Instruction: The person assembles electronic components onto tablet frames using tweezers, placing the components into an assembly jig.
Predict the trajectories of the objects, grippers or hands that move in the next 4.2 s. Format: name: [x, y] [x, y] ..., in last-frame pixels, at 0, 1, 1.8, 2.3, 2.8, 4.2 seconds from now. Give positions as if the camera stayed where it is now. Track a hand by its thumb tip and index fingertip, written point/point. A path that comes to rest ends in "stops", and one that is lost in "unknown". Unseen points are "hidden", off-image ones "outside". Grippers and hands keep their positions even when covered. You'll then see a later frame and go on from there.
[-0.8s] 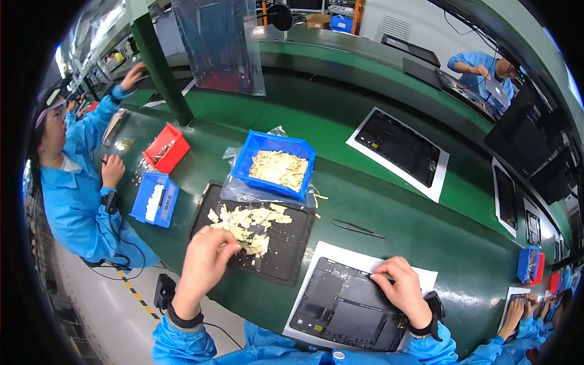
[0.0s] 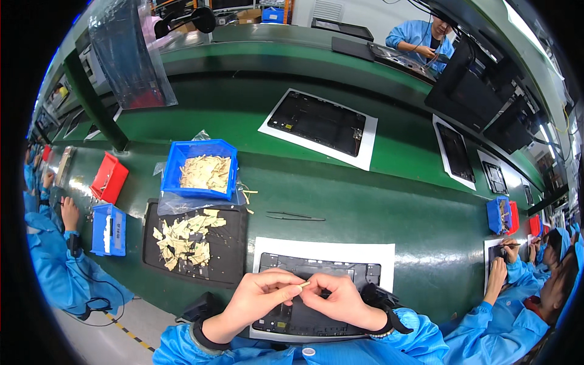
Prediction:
small black and orange adhesive flex component: [304, 285] [303, 278] [317, 259] [296, 279] [293, 286] [296, 277]
left hand: [297, 289]/[303, 281] [285, 287]/[295, 278] [180, 186]/[180, 175] [290, 283]/[288, 275] [272, 293]/[284, 281] [286, 281]/[279, 233]
right hand: [301, 292]/[301, 290] [308, 289]/[305, 284] [328, 267]/[328, 264] [302, 282]/[301, 279] [299, 282]/[295, 289] [309, 276]/[307, 268]

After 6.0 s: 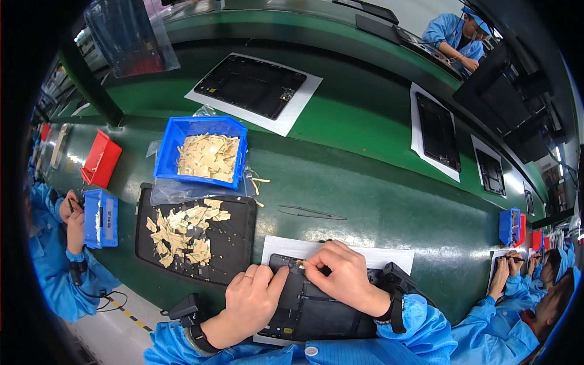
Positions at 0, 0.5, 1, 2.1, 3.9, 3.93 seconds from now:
left hand: [276, 284]/[284, 271] [279, 284]/[290, 267] [276, 285]/[291, 269] [276, 288]/[293, 266] [272, 257]/[271, 250] [271, 253]/[270, 246]

